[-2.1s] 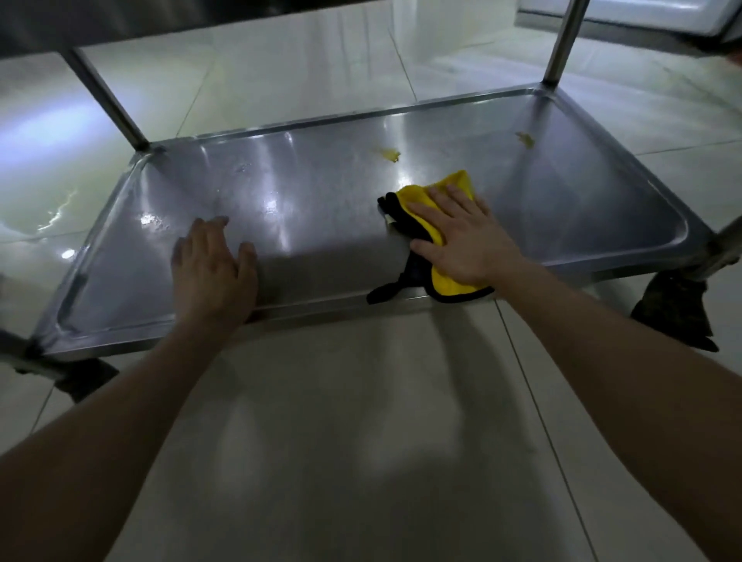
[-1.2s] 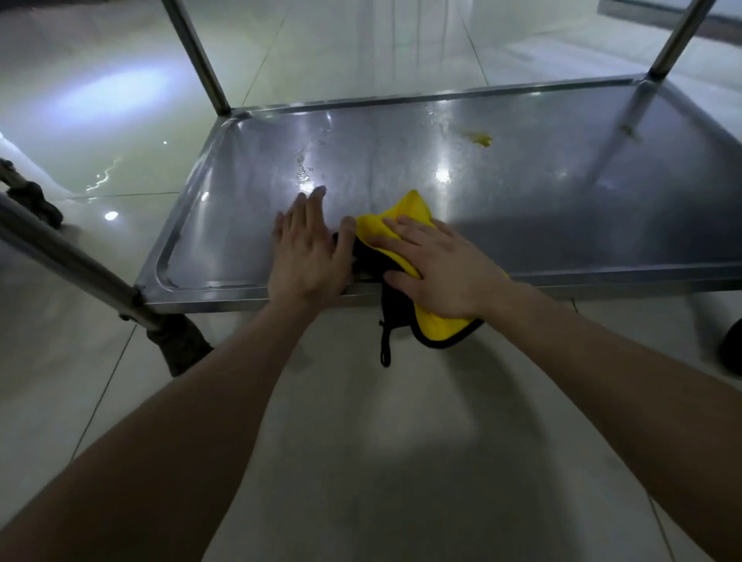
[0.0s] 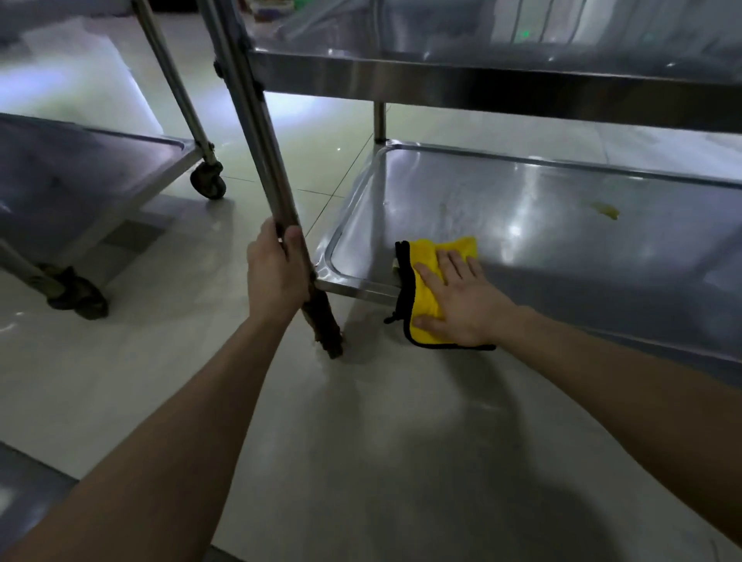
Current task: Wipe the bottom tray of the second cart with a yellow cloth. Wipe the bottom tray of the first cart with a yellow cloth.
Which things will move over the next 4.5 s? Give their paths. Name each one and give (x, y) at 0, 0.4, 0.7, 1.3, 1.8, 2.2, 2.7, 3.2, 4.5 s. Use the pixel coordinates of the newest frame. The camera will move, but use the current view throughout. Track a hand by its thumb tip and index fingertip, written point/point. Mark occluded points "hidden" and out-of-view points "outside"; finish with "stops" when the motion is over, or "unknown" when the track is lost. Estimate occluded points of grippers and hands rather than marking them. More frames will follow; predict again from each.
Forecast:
yellow cloth with black trim: (441, 290) (366, 233) (368, 228) (403, 309) hidden hidden hidden hidden outside
left hand: (290, 226)/(292, 228) (290, 227)/(290, 228) (292, 229)/(293, 225) (299, 255)/(288, 246) unknown
right hand: (413, 321)/(421, 261) (324, 241)/(351, 208) (324, 229)/(361, 202) (415, 311)/(397, 281) unknown

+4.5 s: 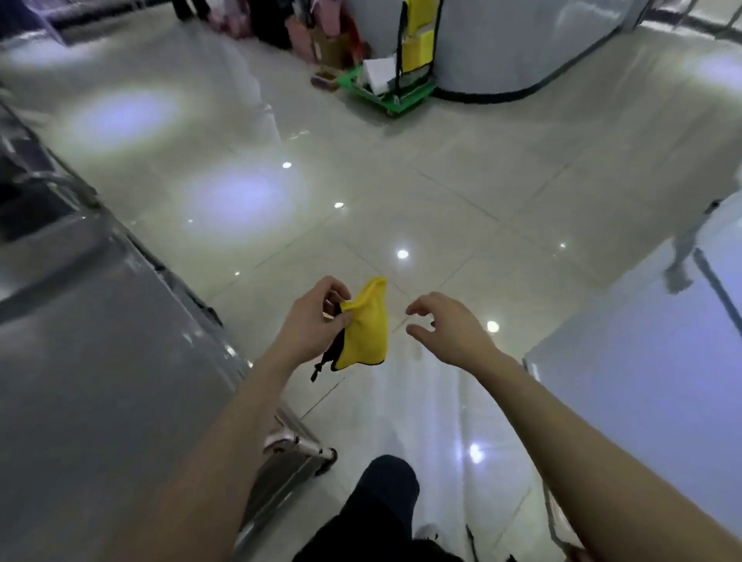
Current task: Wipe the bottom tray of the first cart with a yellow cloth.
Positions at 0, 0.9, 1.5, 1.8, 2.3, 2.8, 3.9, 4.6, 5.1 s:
yellow cloth with black trim: (362, 327) (245, 261) (298, 288) (301, 332) (298, 385) (276, 413) (244, 446) (255, 457) (284, 476)
left hand: (348, 314)/(346, 301) (246, 267)/(234, 264) (299, 300)/(289, 294) (298, 349)/(295, 343) (292, 407)/(287, 401) (309, 433)/(315, 433) (302, 463)/(310, 455) stops
right hand: (410, 328)/(409, 314) (256, 223)/(249, 227) (279, 286)/(259, 300) (284, 332)/(279, 337) (278, 383)/(271, 387) (283, 411)/(265, 417) (261, 462)/(231, 471) (269, 463)/(245, 481) (301, 481)/(282, 502)

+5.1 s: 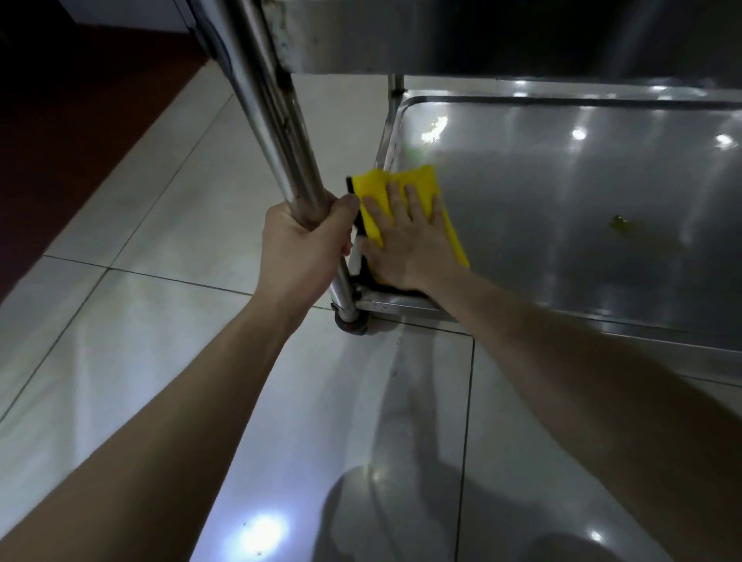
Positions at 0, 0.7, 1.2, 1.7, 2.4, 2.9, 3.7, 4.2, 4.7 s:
yellow cloth with black trim: (403, 227) (654, 284) (663, 290) (680, 185) (611, 317) (609, 215) outside outside outside
left hand: (350, 201)/(347, 232) (437, 300)/(403, 334) (536, 245)/(492, 209) (541, 250)/(505, 212) (521, 262)/(485, 225) (514, 259)/(485, 223) (681, 281)/(639, 246) (715, 289)/(661, 244) (712, 287)/(677, 243)
right hand: (363, 236)/(373, 195) (613, 293)/(616, 244) (631, 296)/(622, 244) (626, 177)/(651, 151) (585, 335)/(558, 281) (563, 216)/(578, 179) outside outside outside

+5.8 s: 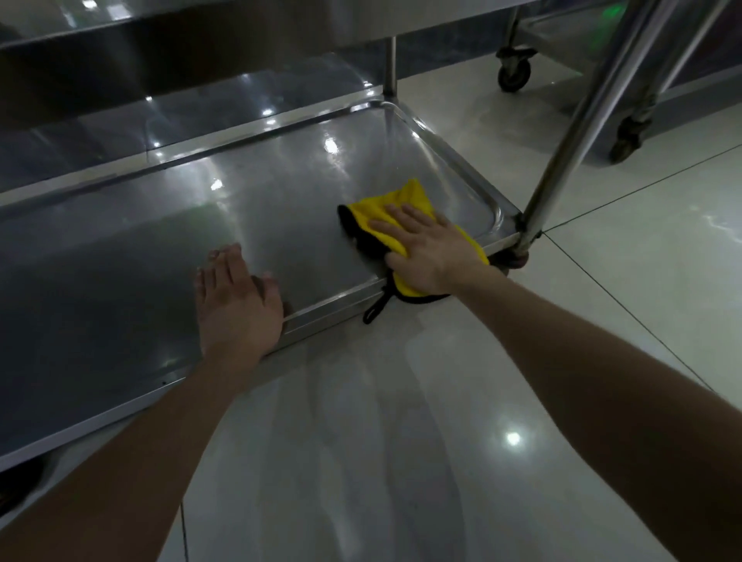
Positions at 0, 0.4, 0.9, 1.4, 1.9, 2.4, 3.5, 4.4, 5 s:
yellow cloth with black trim: (408, 238) (432, 186) (288, 216) (320, 260) (227, 300) (189, 315) outside (29, 414) hidden
left hand: (259, 278)/(232, 252) (264, 274)/(237, 248) (247, 257)/(219, 235) (167, 381)/(97, 335) (158, 437)/(87, 358) (77, 478)/outside outside outside unknown
right hand: (387, 252)/(374, 216) (396, 189)/(403, 163) (265, 232)/(247, 205) (296, 290)/(280, 248) (156, 372)/(189, 280) (191, 381)/(183, 286) outside (73, 430)/(38, 410) unknown

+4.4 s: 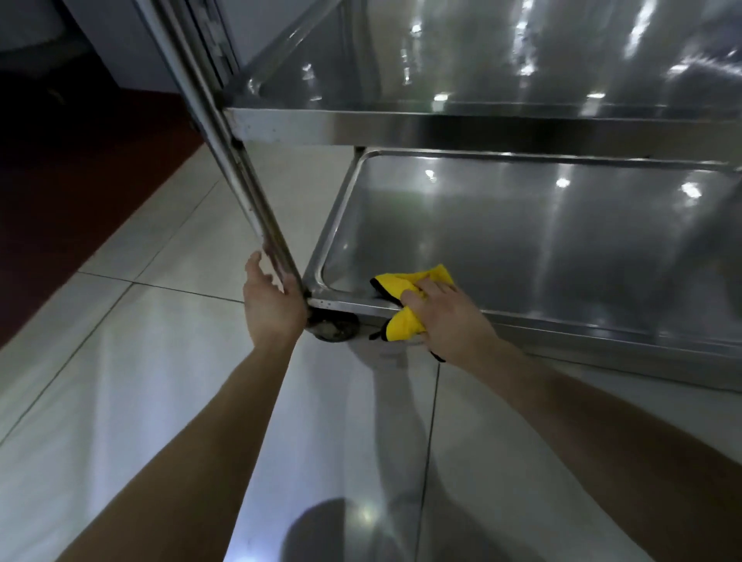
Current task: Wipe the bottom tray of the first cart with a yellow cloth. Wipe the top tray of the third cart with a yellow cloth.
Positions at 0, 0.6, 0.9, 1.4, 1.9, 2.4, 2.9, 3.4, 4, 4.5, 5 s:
yellow cloth with black trim: (412, 304) hidden hidden hidden hidden hidden hidden hidden hidden hidden outside
left hand: (290, 270)/(265, 257) outside unknown

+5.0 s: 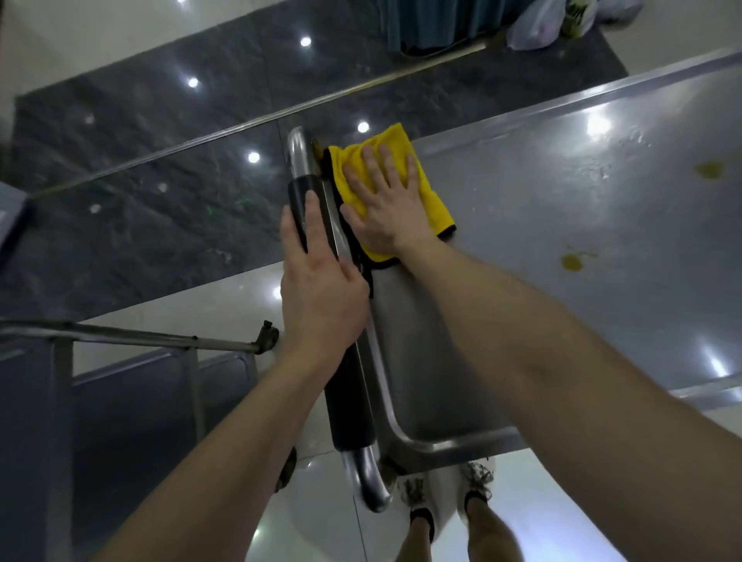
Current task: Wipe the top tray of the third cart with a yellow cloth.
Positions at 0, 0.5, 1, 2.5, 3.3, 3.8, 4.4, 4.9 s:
yellow cloth with black trim: (385, 197) (450, 358) (620, 351) (493, 186) (540, 317) (406, 196) (435, 361) (695, 344)
left hand: (341, 254)/(305, 190) (347, 264)/(312, 192) (475, 325)/(440, 209) (472, 321)/(454, 213) (353, 267)/(346, 218) (331, 271)/(316, 210) (333, 270)/(321, 205) (438, 284)/(420, 231)
right hand: (347, 205)/(354, 166) (415, 367)/(410, 319) (573, 337)/(599, 290) (468, 197)/(458, 160) (499, 334)/(489, 284) (374, 216)/(362, 179) (400, 375)/(383, 333) (649, 333)/(665, 284)

